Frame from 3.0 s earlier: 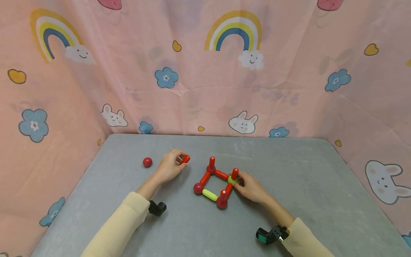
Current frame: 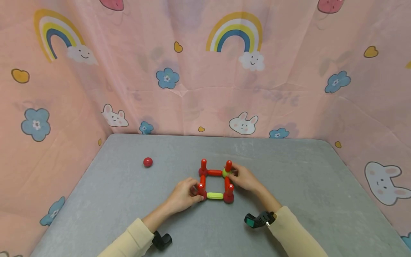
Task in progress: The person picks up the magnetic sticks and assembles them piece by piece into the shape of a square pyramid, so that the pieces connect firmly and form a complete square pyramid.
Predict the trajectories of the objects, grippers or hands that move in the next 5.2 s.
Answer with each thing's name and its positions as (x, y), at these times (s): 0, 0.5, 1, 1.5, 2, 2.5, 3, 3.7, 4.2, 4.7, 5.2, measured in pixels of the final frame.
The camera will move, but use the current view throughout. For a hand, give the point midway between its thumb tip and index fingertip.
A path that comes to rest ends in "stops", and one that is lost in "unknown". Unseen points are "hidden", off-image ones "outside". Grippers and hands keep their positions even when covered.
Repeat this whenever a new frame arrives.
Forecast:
red magnetic stick: (201, 189) (201, 189) (202, 189) (205, 189) (208, 186) stops
left hand: (209, 194) (207, 190) (210, 190) (213, 189) (216, 186) (217, 184) (217, 184) (206, 165) (211, 164) (213, 166) (216, 171)
right hand: (232, 171) (240, 177) (234, 190) (233, 189) (230, 186) (227, 185) (227, 185) (238, 166) (233, 167) (231, 168) (228, 172)

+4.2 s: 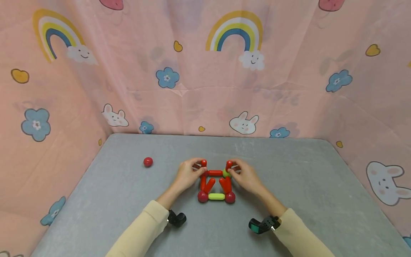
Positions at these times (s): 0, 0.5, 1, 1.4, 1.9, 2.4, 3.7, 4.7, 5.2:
left hand: (212, 164) (214, 166) (216, 171) (218, 173) (218, 173) (218, 172) (209, 168) (162, 152) (157, 159)
right hand: (233, 167) (232, 168) (229, 172) (228, 173) (228, 173) (235, 170) (234, 175) stops

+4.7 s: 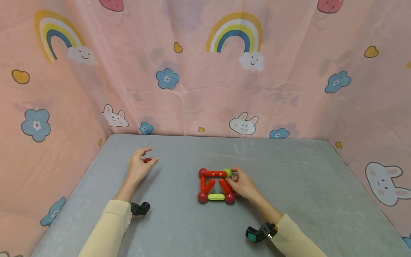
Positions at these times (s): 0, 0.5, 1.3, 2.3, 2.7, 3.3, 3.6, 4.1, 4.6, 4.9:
red magnetic ball: (148, 161) (148, 162) (167, 162) (213, 172) (217, 174) stops
left hand: (162, 153) (157, 159) (176, 161) (221, 172) stops

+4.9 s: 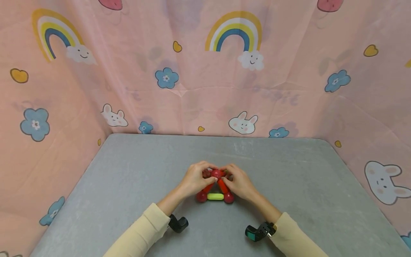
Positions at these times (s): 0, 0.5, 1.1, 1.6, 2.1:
red magnetic stick: (208, 188) (208, 188) (208, 188) (209, 186) (210, 177)
left hand: (223, 173) (223, 174) (207, 187) (207, 190) (208, 181)
right hand: (226, 174) (226, 174) (237, 184) (234, 188) (234, 179)

